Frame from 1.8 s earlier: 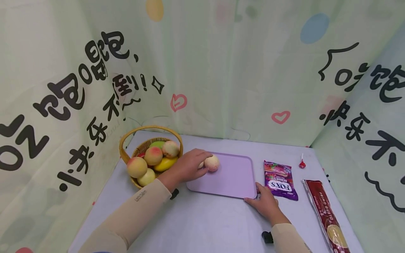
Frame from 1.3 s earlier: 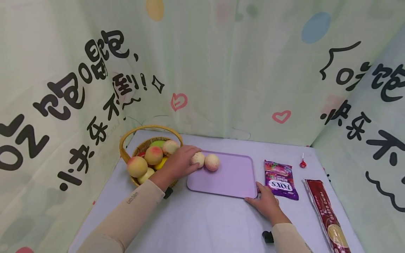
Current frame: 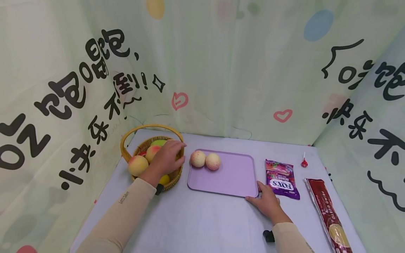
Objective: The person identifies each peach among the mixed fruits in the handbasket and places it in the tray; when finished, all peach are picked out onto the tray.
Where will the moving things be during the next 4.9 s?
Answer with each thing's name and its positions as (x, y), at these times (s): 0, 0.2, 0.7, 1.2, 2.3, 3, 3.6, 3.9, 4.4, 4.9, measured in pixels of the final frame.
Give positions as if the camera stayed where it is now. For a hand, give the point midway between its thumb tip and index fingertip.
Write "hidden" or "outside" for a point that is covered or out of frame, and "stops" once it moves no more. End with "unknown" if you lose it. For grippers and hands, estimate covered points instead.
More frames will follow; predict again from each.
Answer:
left hand: (191, 150) (189, 150) (186, 148) (185, 145) (186, 145) (184, 147) stops

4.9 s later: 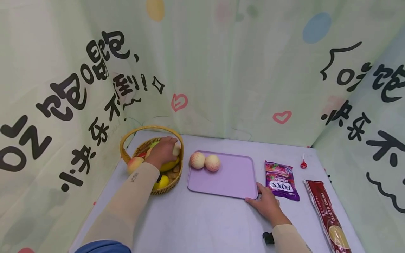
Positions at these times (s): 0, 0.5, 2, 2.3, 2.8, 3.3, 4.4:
pale cream peach with pink blush: (173, 148) (174, 148) (171, 152) (171, 152) (172, 154) (174, 155) (186, 158)
left hand: (183, 149) (182, 147) (181, 151) (181, 151) (182, 153) (183, 154) (196, 156)

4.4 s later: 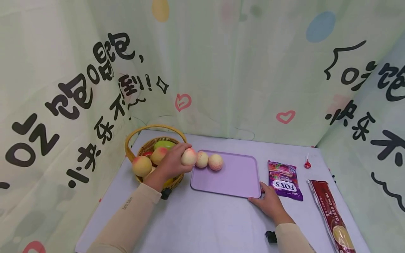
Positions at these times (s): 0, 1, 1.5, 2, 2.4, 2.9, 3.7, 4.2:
pale cream peach with pink blush: (189, 157) (205, 159) (213, 163) (220, 165) (225, 168) (228, 167) stops
left hand: (198, 155) (214, 158) (222, 161) (230, 164) (234, 167) (237, 167) stops

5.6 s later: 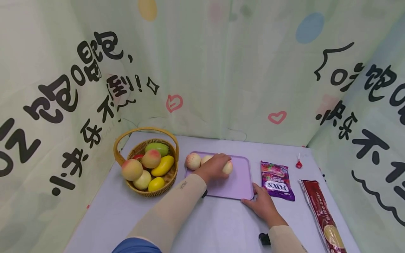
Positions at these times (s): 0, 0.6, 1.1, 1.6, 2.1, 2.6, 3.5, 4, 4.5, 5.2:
left hand: (234, 166) (236, 167) (236, 168) (237, 171) (237, 171) (237, 171) (238, 171) (237, 173) (228, 170) (215, 163)

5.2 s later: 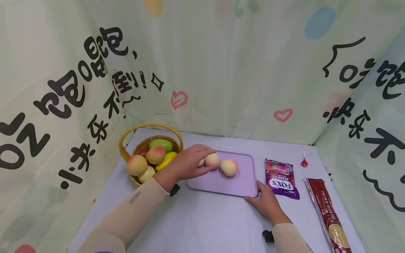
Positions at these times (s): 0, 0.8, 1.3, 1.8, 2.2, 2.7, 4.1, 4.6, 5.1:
left hand: (219, 161) (201, 154) (191, 151) (185, 148) (180, 147) (177, 146) (170, 147) stops

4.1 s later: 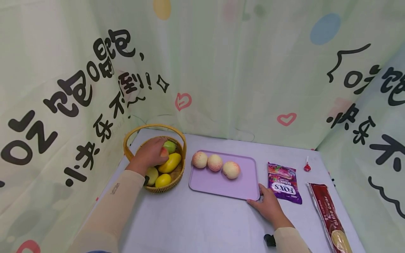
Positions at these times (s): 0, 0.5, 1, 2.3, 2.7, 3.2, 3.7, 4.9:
left hand: (173, 148) (173, 149) (173, 150) (172, 156) (172, 155) (172, 153) (173, 150) (177, 150)

